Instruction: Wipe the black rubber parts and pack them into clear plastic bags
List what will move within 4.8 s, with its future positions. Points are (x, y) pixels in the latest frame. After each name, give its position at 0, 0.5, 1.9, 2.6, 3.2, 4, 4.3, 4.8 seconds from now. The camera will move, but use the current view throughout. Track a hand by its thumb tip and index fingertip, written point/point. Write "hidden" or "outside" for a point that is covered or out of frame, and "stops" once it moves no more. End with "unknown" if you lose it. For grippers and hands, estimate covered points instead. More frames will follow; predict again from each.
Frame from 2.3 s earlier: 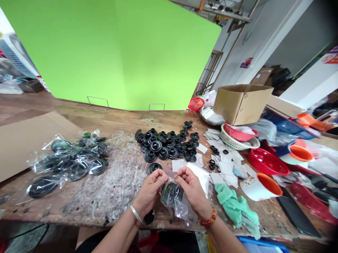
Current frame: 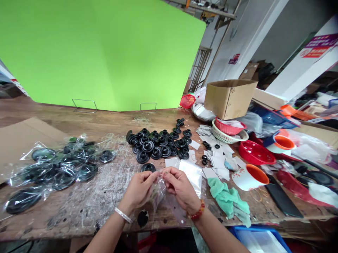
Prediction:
black rubber part: (148, 169) (148, 169) (150, 174) (149, 189) (105, 144) (109, 145) stops
clear plastic bag: (156, 190) (145, 188) (151, 187) (148, 194) (106, 146) (109, 144) stops
black rubber part: (129, 136) (129, 136) (129, 136) (129, 136) (129, 136) (134, 137) (140, 141) (135, 144)
left hand: (159, 171)/(156, 183) (138, 175)/(136, 180) (148, 170)/(145, 172) (146, 173)/(143, 175) (111, 132)/(106, 135) (137, 134)/(135, 130) (142, 139)/(139, 135) (173, 183)/(176, 177)
right hand: (163, 172)/(165, 179) (156, 165)/(153, 173) (155, 172)/(156, 174) (155, 174)/(156, 173) (165, 171)/(165, 170) (197, 168)/(194, 169) (193, 173)/(192, 174) (193, 177)/(191, 178)

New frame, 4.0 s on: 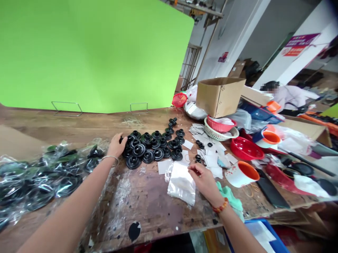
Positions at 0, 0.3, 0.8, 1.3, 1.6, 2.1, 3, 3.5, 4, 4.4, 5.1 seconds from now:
black rubber part: (133, 162) (133, 162) (133, 162) (133, 162) (133, 162) (133, 162) (141, 163) (148, 188) (148, 189) (141, 190) (90, 169)
clear plastic bag: hidden hidden (179, 180) (182, 181) (184, 181) (148, 209) (125, 207) (147, 209) (149, 197) (138, 206) (90, 172)
black rubber part: (123, 141) (130, 145) (124, 149) stops
left hand: (126, 138)/(125, 134) (132, 144)/(129, 139) (166, 190)/(168, 183) (178, 223)/(185, 201) (177, 215)/(178, 191) (156, 191)/(148, 195) (132, 194)/(135, 196) (147, 184)/(147, 185) (147, 182)/(144, 184) (136, 181)/(135, 185) unknown
right hand: (190, 170)/(187, 171) (187, 175)/(186, 176) (187, 180)/(185, 181) (193, 173)/(191, 168) (197, 167)/(194, 168) (156, 188)/(159, 193) (142, 165)/(139, 159) (148, 177)/(144, 179) (155, 181)/(155, 185) (149, 186)/(149, 186) (183, 168)/(181, 168)

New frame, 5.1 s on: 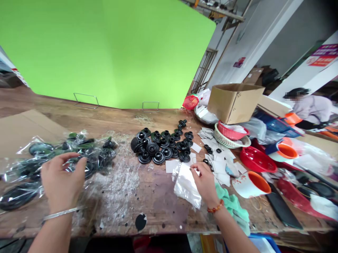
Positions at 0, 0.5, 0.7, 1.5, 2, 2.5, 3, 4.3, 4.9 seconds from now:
black rubber part: (158, 158) (158, 158) (158, 158) (158, 158) (158, 158) (158, 158) (159, 161) (157, 187) (152, 193)
clear plastic bag: (186, 184) (185, 182) (186, 183) (183, 209) (161, 209) (157, 201) (141, 184) (158, 193) (156, 197)
right hand: (192, 169)/(190, 169) (195, 179)/(192, 181) (194, 181)/(195, 179) (187, 191)/(192, 203) (166, 181)/(167, 191) (166, 163)/(166, 185) (160, 159)/(156, 155) (165, 177)/(166, 181) (160, 183)/(158, 186)

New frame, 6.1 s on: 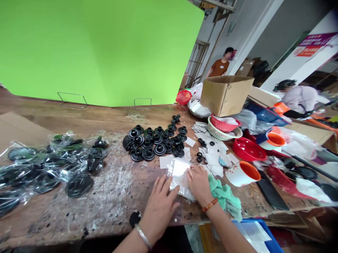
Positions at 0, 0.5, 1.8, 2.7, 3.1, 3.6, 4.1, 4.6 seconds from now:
clear plastic bag: (181, 176) (181, 176) (181, 178) (183, 179) (186, 179) (154, 193) (150, 187) (148, 182)
left hand: (175, 200)/(179, 188) (181, 207)/(184, 190) (182, 207)/(182, 193) (178, 206)/(184, 190) (176, 200)/(174, 180) (152, 176)/(151, 185) (141, 174)/(139, 179) (144, 178)/(144, 180)
right hand: (189, 173)/(187, 173) (188, 172)/(186, 171) (189, 172)/(187, 173) (196, 165)/(191, 161) (199, 164)/(200, 169) (157, 175)/(158, 186) (153, 162)/(153, 166) (150, 151)/(148, 146)

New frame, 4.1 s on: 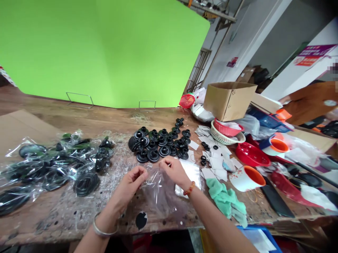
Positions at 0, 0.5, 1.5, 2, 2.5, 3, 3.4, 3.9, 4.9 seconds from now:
black rubber part: (153, 155) (153, 149) (157, 179) (157, 187) (154, 183) (156, 186) (141, 179) (85, 144) (85, 144)
clear plastic bag: (157, 188) (155, 183) (157, 196) (159, 190) (155, 195) (158, 199) (143, 180) (85, 143) (85, 143)
left hand: (149, 174)/(147, 179) (152, 179)/(152, 181) (155, 176)/(151, 177) (153, 175)/(150, 177) (151, 173)/(146, 174) (153, 176)/(150, 177) (139, 166)/(137, 169) (75, 150)/(67, 151) (184, 212)/(190, 194)
right hand: (160, 163)/(159, 167) (158, 152)/(156, 147) (163, 174)/(164, 178) (164, 171)/(166, 181) (163, 172)/(164, 182) (162, 174)/(166, 182) (166, 169)/(165, 174) (182, 174)/(181, 179) (205, 169)/(202, 169)

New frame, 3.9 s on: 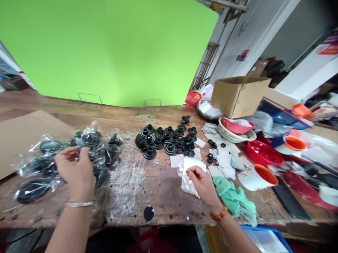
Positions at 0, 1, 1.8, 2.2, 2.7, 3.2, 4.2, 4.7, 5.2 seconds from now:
black rubber part: (149, 153) (149, 153) (149, 153) (149, 153) (149, 153) (155, 158) (157, 176) (158, 177) (151, 176)
clear plastic bag: (191, 176) (198, 174) (170, 187) (159, 193) (153, 179) (151, 191) (158, 187) (159, 181) (152, 179)
left hand: (88, 145)/(80, 146) (191, 207)/(196, 190) (167, 174)/(169, 172) (158, 168)/(158, 180) (150, 169)/(147, 177) (151, 179)/(154, 179) (155, 170)/(153, 172) (154, 168)/(154, 172) (148, 166)/(146, 169)
right hand: (188, 170)/(187, 175) (211, 166)/(208, 166) (174, 173)/(171, 175) (163, 169)/(162, 175) (156, 154)/(157, 157) (156, 156)/(159, 153) (162, 170)/(163, 172) (163, 165)/(165, 170) (157, 176)/(160, 170)

